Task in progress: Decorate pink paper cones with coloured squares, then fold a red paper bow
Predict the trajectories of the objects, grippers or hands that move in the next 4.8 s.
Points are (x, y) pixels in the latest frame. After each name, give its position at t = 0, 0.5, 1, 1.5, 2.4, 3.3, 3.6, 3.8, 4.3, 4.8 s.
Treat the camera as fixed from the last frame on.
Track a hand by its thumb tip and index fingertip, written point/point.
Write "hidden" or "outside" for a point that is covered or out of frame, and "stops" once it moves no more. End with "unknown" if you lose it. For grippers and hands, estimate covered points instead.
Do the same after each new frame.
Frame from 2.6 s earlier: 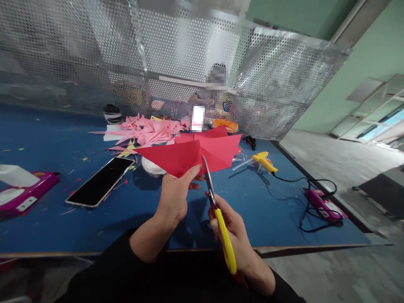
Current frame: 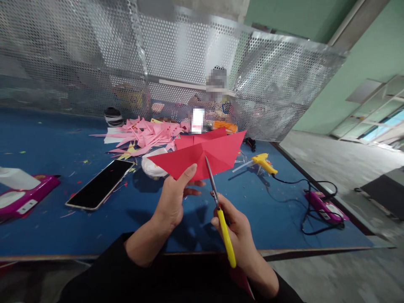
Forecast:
folded red paper piece: (199, 158) (196, 147) (196, 153) (194, 156) (193, 161) (193, 162) stops
scissors with yellow and red handles: (219, 211) (227, 179) (231, 186) (233, 188) (230, 191) stops
left hand: (199, 165)/(200, 170) (184, 132)/(183, 133) (195, 156)/(192, 156) (194, 157)/(194, 159) (195, 162)/(193, 163) (192, 161)/(192, 162) (192, 161)/(192, 164) stops
right hand: (210, 217)/(208, 197) (218, 187)/(213, 175) (224, 194)/(216, 179) (225, 198)/(217, 181) (226, 201)/(211, 186) (223, 199)/(211, 184) (225, 203)/(212, 184) (226, 205)/(211, 185) (222, 199)/(210, 187) (221, 200)/(209, 186)

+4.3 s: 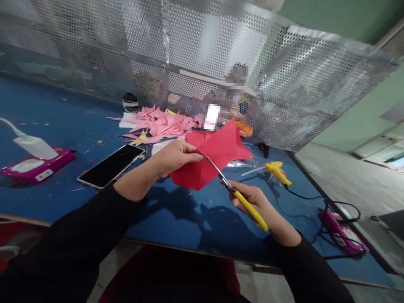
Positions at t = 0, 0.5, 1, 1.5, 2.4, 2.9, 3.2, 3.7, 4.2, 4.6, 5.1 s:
folded red paper piece: (203, 159) (203, 160) (203, 159) (199, 164) (198, 163) (183, 156) (190, 160) (206, 175) (200, 199) (202, 202) (201, 202)
scissors with yellow and red handles: (237, 194) (236, 193) (235, 192) (238, 193) (245, 193) (245, 176) (221, 153) (227, 155) stops
left hand: (204, 159)/(204, 161) (204, 160)/(205, 161) (205, 158)/(203, 162) (204, 159)/(202, 163) (202, 157)/(201, 160) (190, 145)/(191, 147) (197, 152)/(195, 154) (213, 170)/(210, 170) (196, 197)/(196, 180) (204, 193)/(206, 197) (203, 198)/(209, 196)
right hand: (229, 201)/(217, 186) (228, 201)/(217, 185) (230, 202)/(217, 183) (243, 207)/(220, 186) (252, 205)/(227, 190) (235, 178)/(233, 177) (221, 154)/(224, 155) (233, 178)/(235, 160) (223, 203)/(219, 194) (215, 207)/(213, 202) (216, 206)/(215, 207)

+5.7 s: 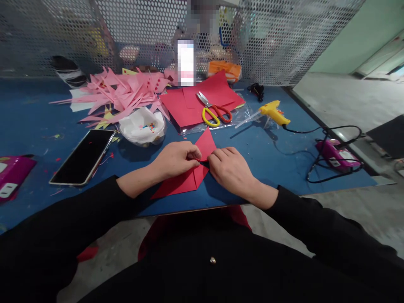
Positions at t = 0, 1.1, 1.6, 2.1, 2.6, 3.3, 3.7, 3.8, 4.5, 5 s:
right hand: (210, 161)/(211, 165) (212, 157)/(213, 160) (212, 155)/(215, 160) (212, 155)/(216, 160) (223, 160)/(217, 151) (198, 181)/(198, 159) (199, 181)/(200, 159) (196, 182)/(198, 159) (204, 179)/(203, 159) (197, 180)/(197, 159)

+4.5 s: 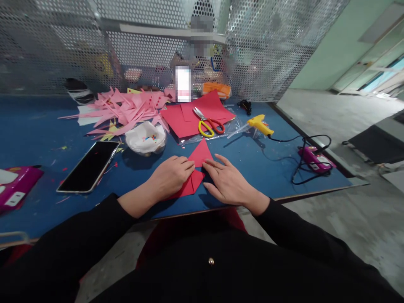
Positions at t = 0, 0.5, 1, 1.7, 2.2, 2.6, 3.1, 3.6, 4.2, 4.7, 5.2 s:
folded red paper piece: (196, 170) (195, 170) (193, 173) (193, 171) (207, 158) (208, 159) (212, 156) (207, 166) (203, 164) stops
left hand: (189, 171)/(193, 170) (189, 173)/(193, 170) (182, 168)/(194, 165) (197, 161)/(195, 162) (208, 156)/(206, 156) (200, 169)/(198, 154) (200, 157)/(201, 157) unknown
right hand: (202, 184)/(201, 166) (196, 185)/(195, 166) (215, 173)/(206, 161) (205, 160)/(204, 163) (214, 162)/(207, 162) (218, 165)/(212, 165) (222, 168)/(214, 167) (212, 174)/(212, 175) (206, 165)/(205, 166) (203, 164)/(203, 165) (204, 161)/(206, 164)

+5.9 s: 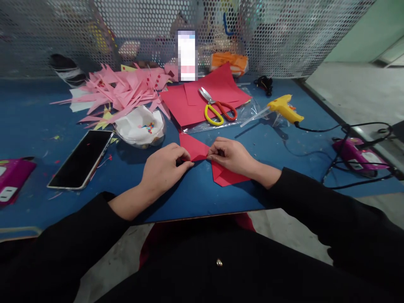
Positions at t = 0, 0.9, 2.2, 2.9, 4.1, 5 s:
left hand: (190, 161)/(189, 162) (191, 158)/(187, 163) (198, 166)/(202, 161) (194, 170)/(198, 163) (205, 183)/(210, 161) (208, 178)/(206, 161)
right hand: (209, 156)/(212, 159) (209, 156)/(212, 158) (215, 177)/(205, 164) (213, 179)/(206, 162) (218, 165)/(207, 160) (217, 164)/(207, 161)

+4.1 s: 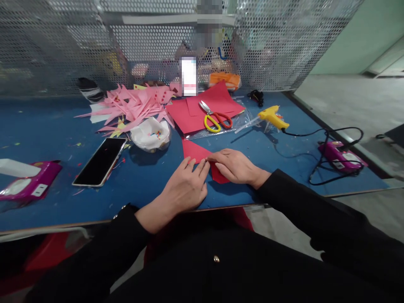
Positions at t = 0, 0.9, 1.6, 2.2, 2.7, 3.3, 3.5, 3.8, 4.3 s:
folded red paper piece: (205, 157) (204, 156) (204, 157) (212, 165) (201, 158) (213, 164) stops
yellow hot glue gun: (273, 118) (273, 118) (273, 118) (273, 118) (273, 118) (270, 114) (271, 112) (272, 114) (277, 97)
left hand: (205, 182)/(209, 163) (207, 177)/(206, 162) (209, 179)/(204, 164) (200, 163)/(203, 170) (195, 172)/(204, 167) (215, 174)/(208, 168) (217, 170)/(211, 170) (217, 170)/(210, 169) (210, 168)/(209, 169)
right hand: (215, 165)/(206, 162) (215, 164)/(207, 162) (214, 167)/(207, 164) (216, 165)/(210, 164) (215, 169)/(205, 163) (260, 124)/(264, 113) (271, 120)/(274, 117) (269, 124)/(274, 120) (263, 111)/(258, 106)

